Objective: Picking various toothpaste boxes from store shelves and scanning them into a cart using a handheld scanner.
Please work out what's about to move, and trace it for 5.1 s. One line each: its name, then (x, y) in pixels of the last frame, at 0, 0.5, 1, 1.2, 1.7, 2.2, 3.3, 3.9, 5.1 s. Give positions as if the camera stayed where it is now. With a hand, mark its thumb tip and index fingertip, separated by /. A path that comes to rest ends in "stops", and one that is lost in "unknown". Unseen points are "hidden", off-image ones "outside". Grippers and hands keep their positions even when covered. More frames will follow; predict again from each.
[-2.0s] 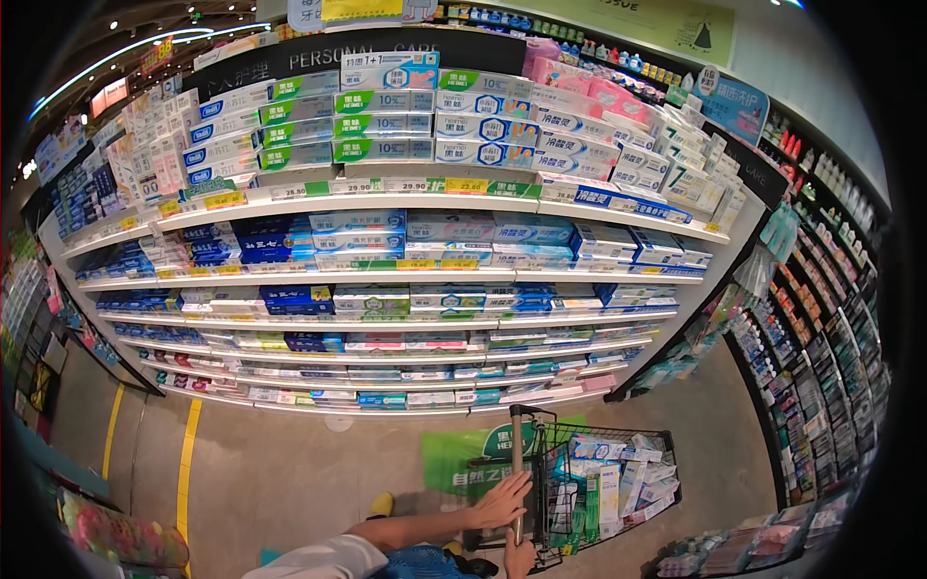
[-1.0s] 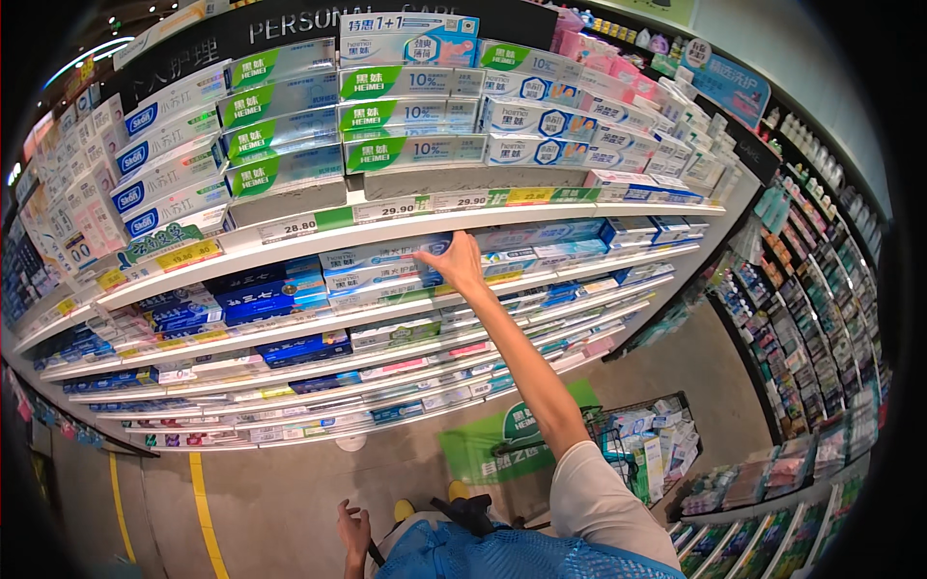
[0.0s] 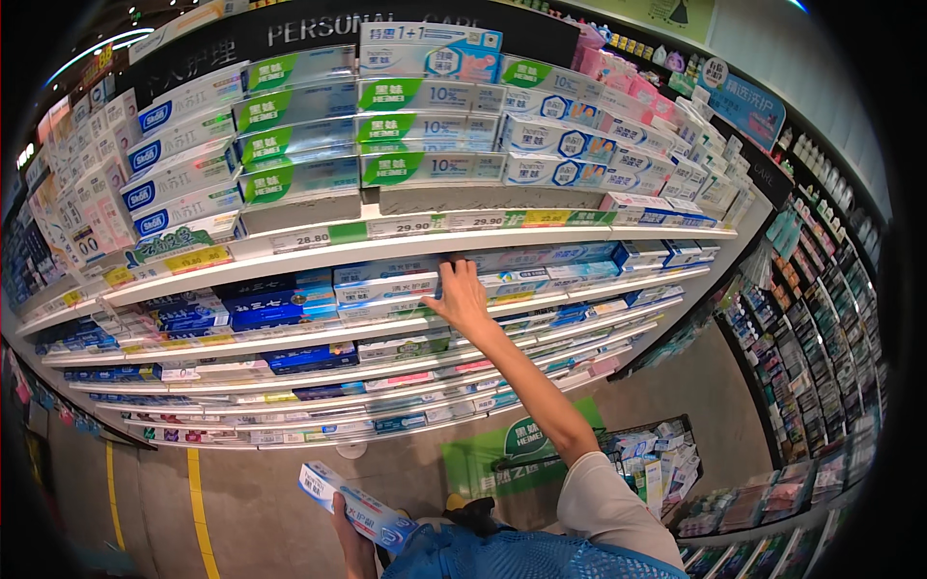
shopping cart: (637, 470) (637, 470) (637, 470) (637, 470) (637, 470) (637, 470) (642, 479) (632, 488) (657, 481)
white and light blue Heimei toothpaste box: (356, 508) (345, 506) (503, 453) (594, 446) (658, 442) (647, 463) stops
white and light blue Heimei toothpaste box: (390, 289) (414, 305) (512, 474) (579, 493) (674, 487) (629, 486) (614, 494) stops
dark blue toothpaste box: (278, 301) (278, 301) (278, 301) (278, 301) (278, 301) (278, 301) (278, 301) (278, 301) (521, 496)
left hand: (333, 496)/(347, 491) (316, 489)/(337, 484) (472, 442)/(484, 437) (582, 457)/(579, 454) (659, 440)/(649, 426) (612, 449)/(610, 442) (424, 488)/(420, 481) (323, 360)/(319, 353) (497, 513)/(521, 491)
right hand: (425, 299)/(442, 263) (452, 342)/(478, 314) (511, 524)/(527, 511) (557, 526)/(576, 507) (654, 502)/(664, 507) (620, 515)/(637, 502) (587, 508)/(591, 521) (573, 518)/(587, 521) (521, 531)/(549, 501)

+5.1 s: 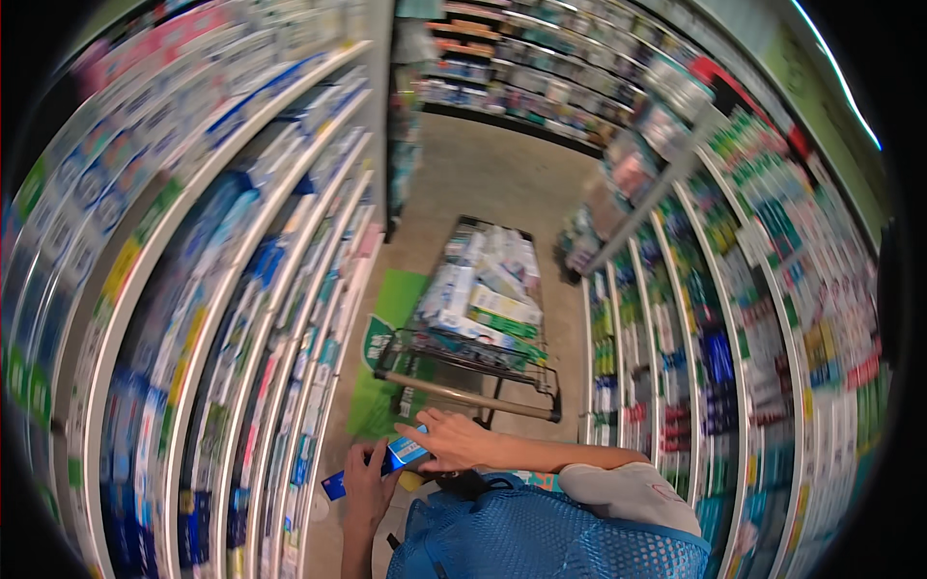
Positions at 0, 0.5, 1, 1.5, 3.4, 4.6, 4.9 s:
shopping cart: (481, 307) (509, 284) (489, 294) (498, 291) (482, 371) (473, 397) (473, 397)
dark blue toothpaste box: (377, 463) (509, 334) (507, 243) (468, 243) (439, 286) stops
black handheld barcode scanner: hidden hidden hidden hidden (572, 510) (588, 489) (593, 474)
left hand: (397, 472)/(385, 443) (435, 381)/(421, 354) (418, 400)/(414, 407) (427, 406)/(422, 411) (474, 475)/(465, 483) (601, 510)/(582, 502) (586, 484)/(583, 476)
right hand: (428, 466)/(412, 427) (528, 356)/(530, 369) (511, 260)/(510, 277) (451, 255)/(462, 261) (589, 511)/(592, 512) (607, 502)/(585, 480) (615, 477)/(586, 474)

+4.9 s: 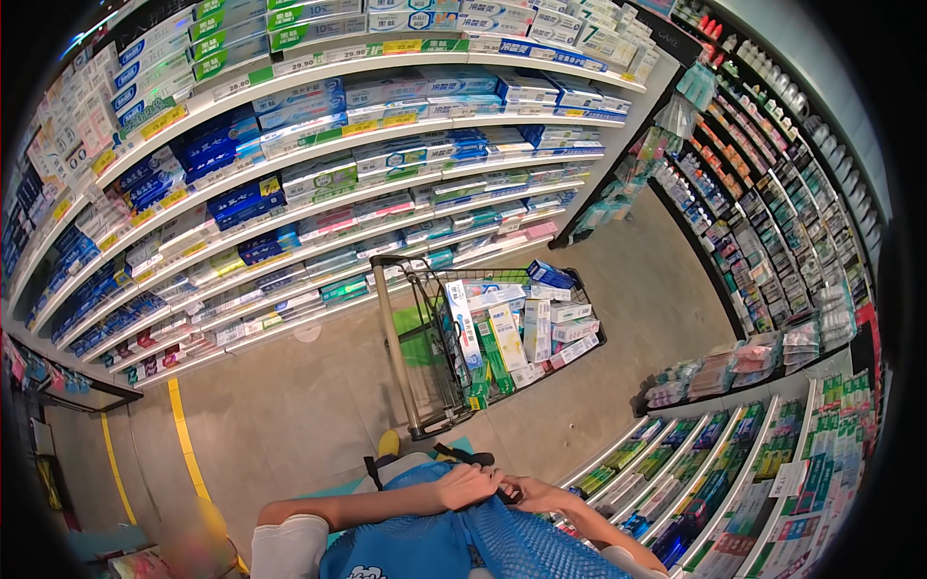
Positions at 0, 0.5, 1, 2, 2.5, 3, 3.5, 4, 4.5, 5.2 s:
black handheld barcode scanner: (495, 485) (485, 463) (487, 477) (494, 507) (496, 515) (484, 501) (491, 520) (529, 469) (547, 440) (524, 430)
left hand: (483, 483)/(489, 474) (490, 477)/(488, 468) (490, 483)/(487, 475) (474, 496)/(484, 484) (487, 511)/(488, 487) (489, 497)/(488, 473) (487, 496)/(485, 488) (467, 504)/(461, 505) (437, 448)/(436, 436) (413, 410)/(395, 405)
right hand: (505, 510)/(491, 483) (525, 500)/(521, 473) (523, 507)/(517, 500) (520, 540)/(527, 529) (540, 548)/(533, 539) (499, 521)/(511, 517) (519, 534)/(524, 535) (587, 489)/(546, 496) (524, 465)/(523, 474) (507, 450)/(512, 448)

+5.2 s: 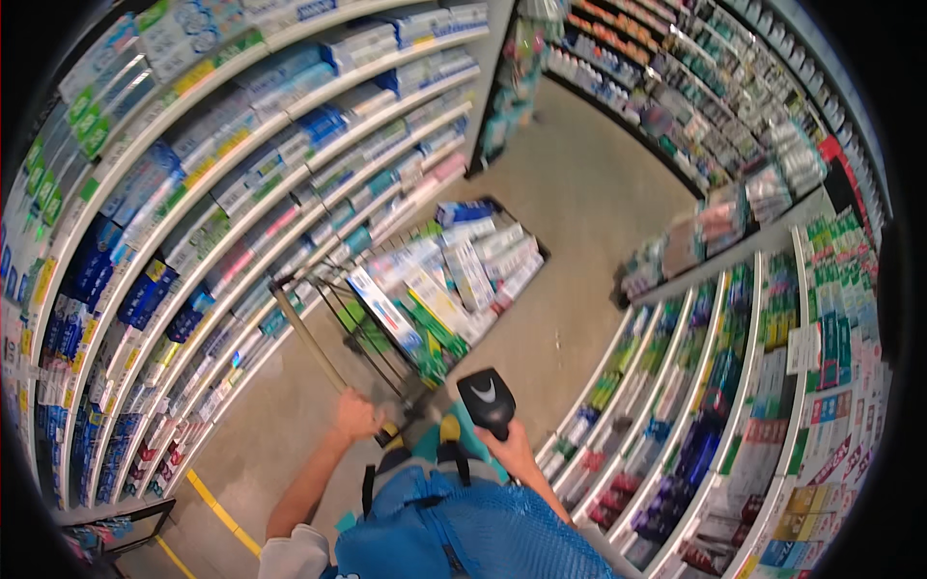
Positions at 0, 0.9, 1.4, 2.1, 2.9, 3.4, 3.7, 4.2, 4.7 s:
shopping cart: (427, 297) (458, 274) (465, 258) (470, 243) stops
white and light blue Heimei toothpaste box: (384, 308) (384, 308) (384, 308) (384, 308) (447, 254) (397, 279) (382, 298) (337, 303) (286, 314)
black handheld barcode scanner: (488, 402) (478, 404) (481, 372) (470, 352) (479, 345) (487, 300) (455, 251) (389, 231) (323, 302)
left hand: (382, 413)/(365, 415) (420, 356)/(404, 352) (408, 347)/(397, 347) (429, 333)/(419, 332) (417, 255)/(428, 235) (347, 276)/(348, 285) (329, 317)/(338, 330) (334, 304)/(350, 316) (276, 300)/(295, 312)
right hand: (477, 431)/(484, 424) (464, 430)/(474, 428) (471, 393)/(479, 381) (462, 374)/(477, 362) (466, 363)/(479, 360) (460, 309)/(464, 303) (426, 271)/(430, 273) (364, 257)/(376, 254) (323, 339)/(329, 320)

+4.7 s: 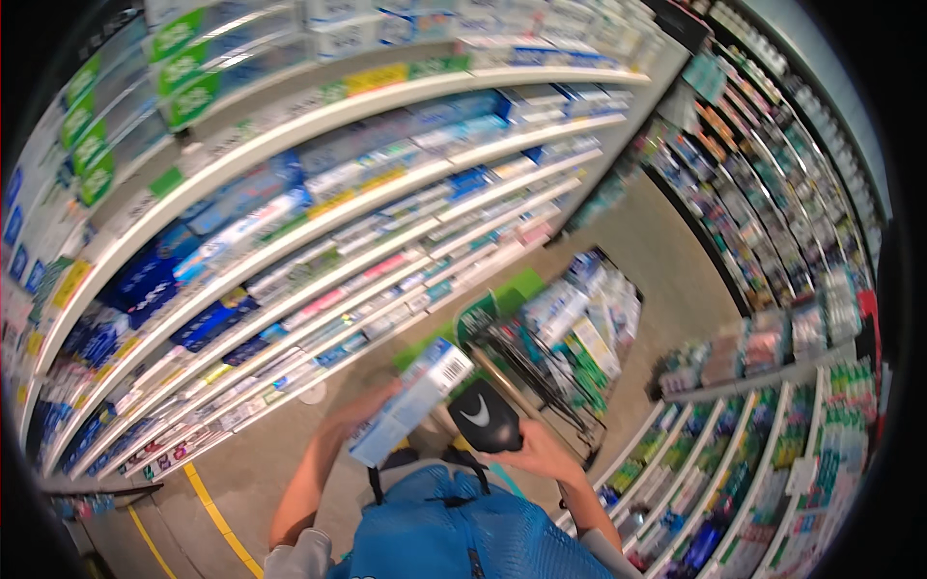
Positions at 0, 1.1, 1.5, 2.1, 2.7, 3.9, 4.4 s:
white and light blue Heimei toothpaste box: (562, 316) (562, 316) (562, 316) (562, 316) (562, 316) (578, 302) (514, 349)
white and light blue Heimei toothpaste box: (410, 401) (247, 211) (247, 212) (256, 216) hidden hidden hidden
black handheld barcode scanner: (485, 417) (519, 370) (520, 368) (503, 378) (549, 422) (606, 392) (588, 356)
left hand: (398, 382)/(408, 391) (245, 220)/(232, 199) (245, 230)/(235, 200) (243, 236)/(237, 207) (461, 329)/(459, 300) (570, 342)/(559, 317) (511, 385)/(503, 375)
right hand: (487, 457)/(488, 435) (506, 390)/(513, 387) (508, 387)/(514, 382) (490, 401)/(497, 398) (530, 432)/(532, 435) (587, 401)/(586, 395) (553, 374)/(563, 364)

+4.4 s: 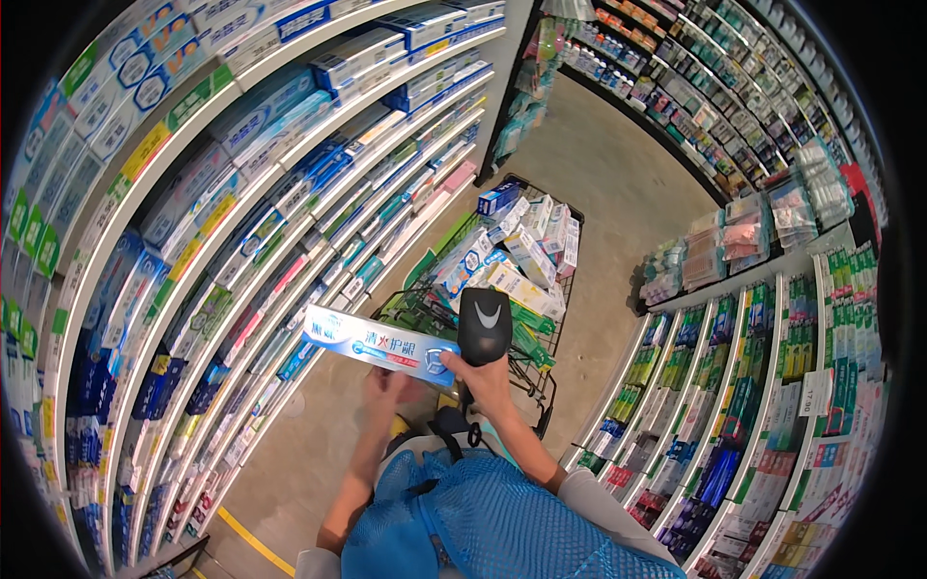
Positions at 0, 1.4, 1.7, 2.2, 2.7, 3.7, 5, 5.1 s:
white and light blue Heimei toothpaste box: (382, 345) (237, 376) (199, 356) (111, 321) (115, 296) (124, 283) hidden hidden
black handheld barcode scanner: (485, 324) (448, 359) (434, 369) (463, 368) (456, 366) (435, 378) (501, 400) (505, 403)
left hand: (407, 375)/(400, 365) (234, 381)/(224, 376) (198, 364)/(189, 360) (132, 323)/(106, 312) (130, 298)/(110, 286) (140, 289)/(118, 284) (447, 298)/(441, 271) (448, 284)/(440, 259)
right hand: (442, 358)/(458, 340) (435, 387)/(441, 382) (426, 395)/(433, 392) (448, 392)/(454, 388) (442, 393)/(449, 387) (425, 407)/(433, 401) (482, 418)/(486, 416) (491, 421)/(492, 420)

